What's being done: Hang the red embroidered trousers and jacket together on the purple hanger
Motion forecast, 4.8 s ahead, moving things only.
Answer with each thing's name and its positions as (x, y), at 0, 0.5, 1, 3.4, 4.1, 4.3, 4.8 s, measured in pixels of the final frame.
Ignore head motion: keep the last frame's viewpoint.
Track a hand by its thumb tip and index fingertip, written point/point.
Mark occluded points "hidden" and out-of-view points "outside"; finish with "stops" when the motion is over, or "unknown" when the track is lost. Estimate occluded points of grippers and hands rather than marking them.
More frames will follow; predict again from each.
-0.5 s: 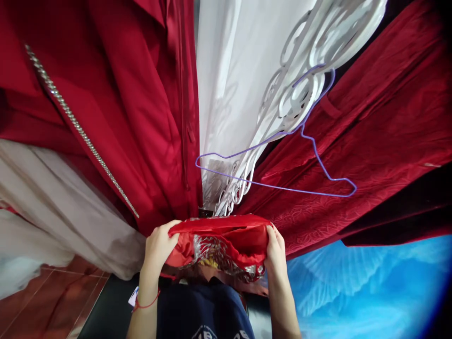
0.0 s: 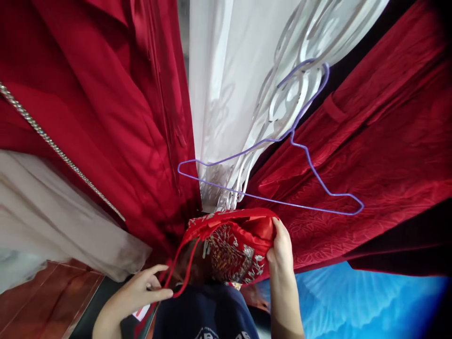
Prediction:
red embroidered trousers: (230, 247) (246, 250) (243, 230) (273, 229) (320, 263) (304, 268) (289, 253)
purple wire hanger: (288, 155) (288, 155) (288, 155) (292, 149) (273, 155) (274, 157) (293, 153)
left hand: (167, 282)/(166, 264) (188, 216)/(194, 209) (189, 199)/(190, 188) (235, 169)/(232, 166) (229, 167)/(227, 160) (230, 167)/(228, 159) (229, 176)/(226, 172)
right hand: (271, 214)/(268, 215) (293, 225)/(296, 231) (309, 208)/(310, 202) (348, 208)/(341, 205) outside unknown

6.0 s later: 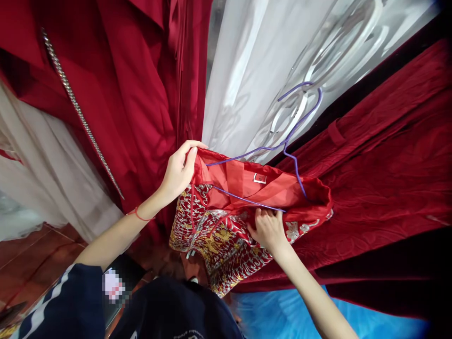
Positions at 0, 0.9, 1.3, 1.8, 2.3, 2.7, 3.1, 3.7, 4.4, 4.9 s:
red embroidered trousers: (237, 226) (224, 218) (232, 217) (232, 217) (229, 216) (235, 210) (228, 212) (225, 210) (212, 208) (223, 208)
left hand: (197, 147)/(206, 148) (208, 167)/(220, 157) (224, 168)/(215, 162) (239, 120)/(236, 117) (230, 164)/(224, 162) (231, 166)/(224, 162) (229, 163)/(228, 159) (190, 211)/(191, 209) (195, 212)/(196, 214) (193, 184)/(191, 183)

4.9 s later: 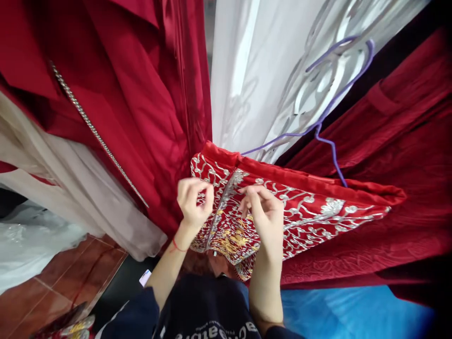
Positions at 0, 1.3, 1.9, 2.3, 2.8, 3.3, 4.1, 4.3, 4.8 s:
red embroidered trousers: (251, 212) (298, 223) (278, 216) (283, 219) (287, 218) (292, 212) (255, 202) (257, 205) (248, 214)
left hand: (213, 189)/(211, 188) (247, 155)/(250, 142) (256, 251)/(261, 258) (252, 253)/(258, 264) (232, 234)/(237, 242) (235, 178)/(233, 180) (231, 186)/(228, 183) (231, 195)/(229, 196) (231, 193)/(224, 202)
right hand: (247, 188)/(238, 193) (294, 227)/(287, 236) (271, 234)/(267, 240) (247, 221)/(242, 205) (231, 189)/(228, 189) (244, 199)/(239, 200) (237, 221)/(239, 220) (242, 245)/(236, 241) (254, 196)/(247, 191)

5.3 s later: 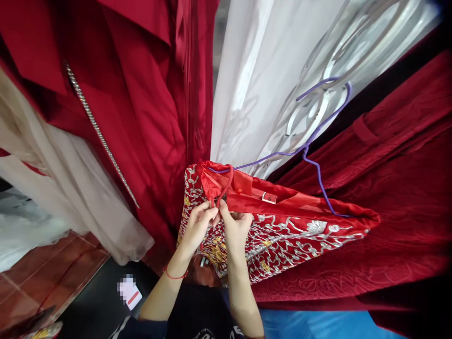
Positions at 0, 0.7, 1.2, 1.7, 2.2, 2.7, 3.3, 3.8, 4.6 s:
red embroidered trousers: (258, 231) (270, 234) (274, 234) (270, 229) (270, 225) (254, 214) (269, 218) (270, 221) (268, 224)
left hand: (218, 206)/(214, 216) (216, 216)/(208, 207) (218, 218)/(214, 214) (214, 208)/(214, 204) (222, 203)/(220, 206) (214, 173)/(214, 175) (221, 190)/(223, 192) (208, 206)/(211, 210) (227, 226)/(216, 218)
right hand: (218, 198)/(221, 211) (220, 218)/(209, 219) (229, 228)/(225, 239) (221, 229)/(216, 237) (231, 203)/(228, 201) (271, 190)/(268, 188) (243, 190)/(246, 206) (225, 211)/(219, 213) (227, 216)/(216, 208)

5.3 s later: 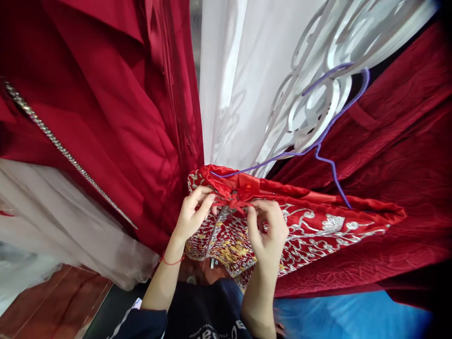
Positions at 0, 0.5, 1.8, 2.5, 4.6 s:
red embroidered trousers: (268, 231) (252, 230) (276, 226) (275, 229) outside
left hand: (214, 196)/(214, 199) (199, 180)/(200, 179) (215, 202)/(215, 198) (210, 200)/(213, 193) (212, 179)/(201, 166)
right hand: (251, 208)/(248, 206) (268, 206)/(265, 197) (238, 200)/(234, 189) (241, 195)/(240, 184) (331, 221)/(322, 216)

